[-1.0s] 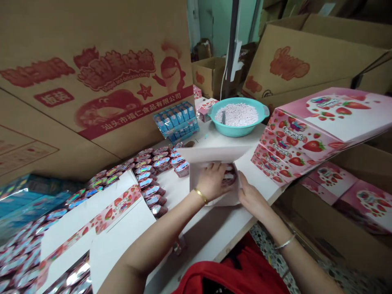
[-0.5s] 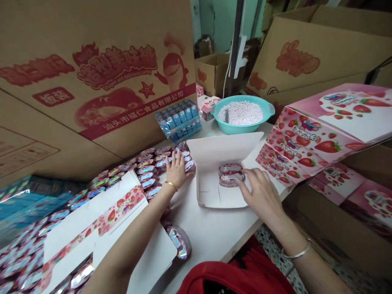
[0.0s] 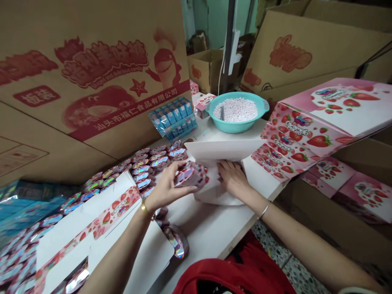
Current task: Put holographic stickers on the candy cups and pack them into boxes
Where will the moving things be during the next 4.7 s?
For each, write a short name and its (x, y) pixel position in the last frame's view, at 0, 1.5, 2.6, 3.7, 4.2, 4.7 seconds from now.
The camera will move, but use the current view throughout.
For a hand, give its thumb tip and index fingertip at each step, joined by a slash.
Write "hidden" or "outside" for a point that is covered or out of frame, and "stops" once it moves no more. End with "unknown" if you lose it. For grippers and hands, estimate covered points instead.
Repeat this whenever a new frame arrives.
pair of foil-topped candy cups: (190, 175) (209, 166) stops
pair of foil-topped candy cups: (178, 151) (237, 181) (230, 186) (233, 185) stops
pair of foil-topped candy cups: hidden (167, 161) (165, 165) (219, 184) (217, 182) (216, 183)
left hand: (195, 185)/(190, 163) (240, 194)/(239, 168) (173, 169)/(160, 152) (220, 194)/(217, 170) (195, 166)/(197, 163) (199, 160)/(202, 158)
right hand: (221, 176)/(218, 167) (249, 166)/(242, 159) (225, 192)/(222, 171) (227, 191)/(228, 173) (232, 195)/(239, 163) (229, 198)/(237, 163)

